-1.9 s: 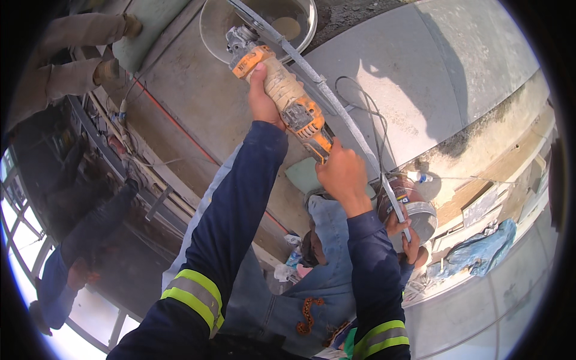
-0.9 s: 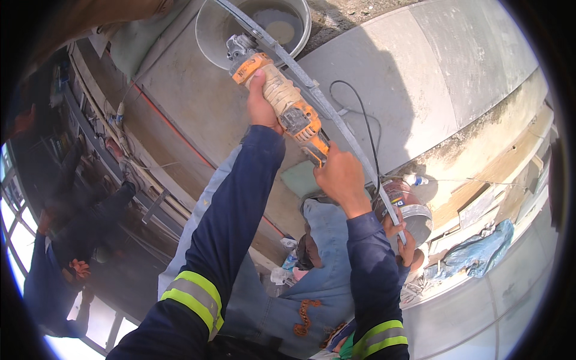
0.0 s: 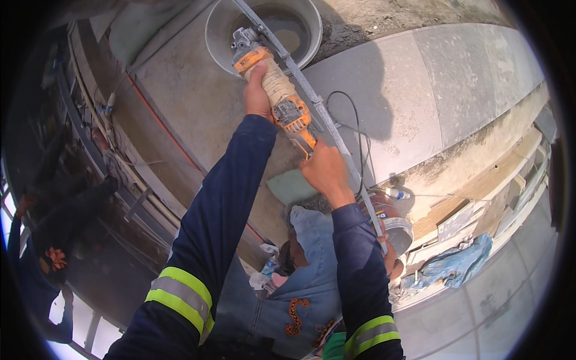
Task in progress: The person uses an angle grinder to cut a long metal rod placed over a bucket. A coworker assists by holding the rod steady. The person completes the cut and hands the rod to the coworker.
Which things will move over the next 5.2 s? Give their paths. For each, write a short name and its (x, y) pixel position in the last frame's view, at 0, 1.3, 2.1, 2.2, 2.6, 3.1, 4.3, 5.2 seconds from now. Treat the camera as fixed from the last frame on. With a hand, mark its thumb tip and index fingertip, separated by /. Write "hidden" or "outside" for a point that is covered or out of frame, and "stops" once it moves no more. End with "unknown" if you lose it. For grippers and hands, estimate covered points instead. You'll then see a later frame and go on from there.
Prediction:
right hand: (306, 161)/(318, 145) (308, 173)/(316, 154) (309, 169)/(314, 157) (308, 168)/(314, 156) (306, 166)/(314, 151) (306, 164)/(316, 148) (310, 168)/(319, 152) (308, 164)/(316, 148)

